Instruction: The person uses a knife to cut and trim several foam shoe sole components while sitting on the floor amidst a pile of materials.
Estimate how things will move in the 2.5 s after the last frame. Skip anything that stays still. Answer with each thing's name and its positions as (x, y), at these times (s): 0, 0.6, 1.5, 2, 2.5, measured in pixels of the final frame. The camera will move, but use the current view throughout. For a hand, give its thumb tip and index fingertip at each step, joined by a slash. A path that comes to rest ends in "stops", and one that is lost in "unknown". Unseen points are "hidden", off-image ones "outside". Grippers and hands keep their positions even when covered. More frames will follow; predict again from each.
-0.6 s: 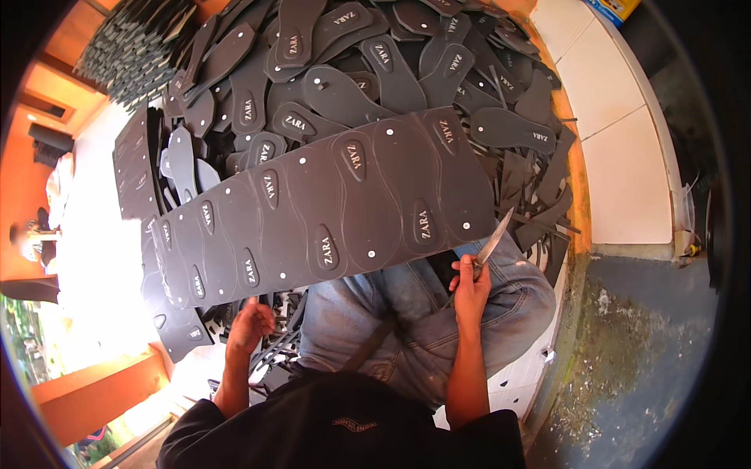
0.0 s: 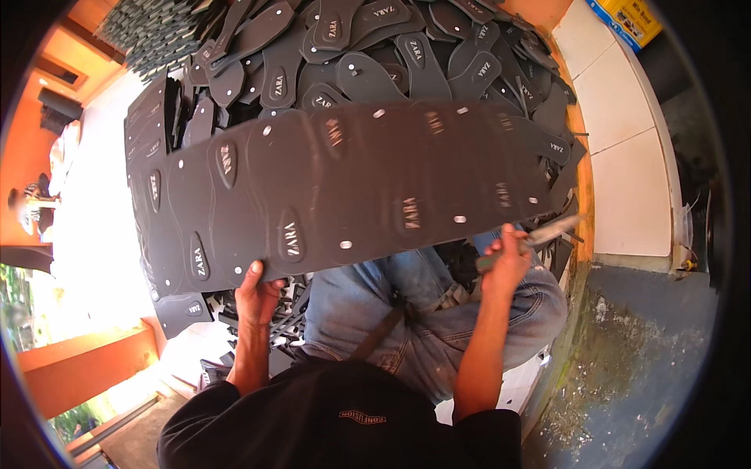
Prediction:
large black foam sheet with ZARA sole outlines: (340, 188) (423, 209) (437, 216) (434, 217) (429, 217)
knife with dark handle: (528, 242) (482, 273) (447, 314) (444, 305) (442, 291)
left hand: (254, 260)/(261, 246) (397, 255)/(402, 258) (430, 246)/(428, 256) stops
right hand: (511, 225)/(514, 234) (459, 292)/(457, 297) (440, 328)/(439, 327) (438, 319)/(435, 321) (434, 297)/(433, 302)

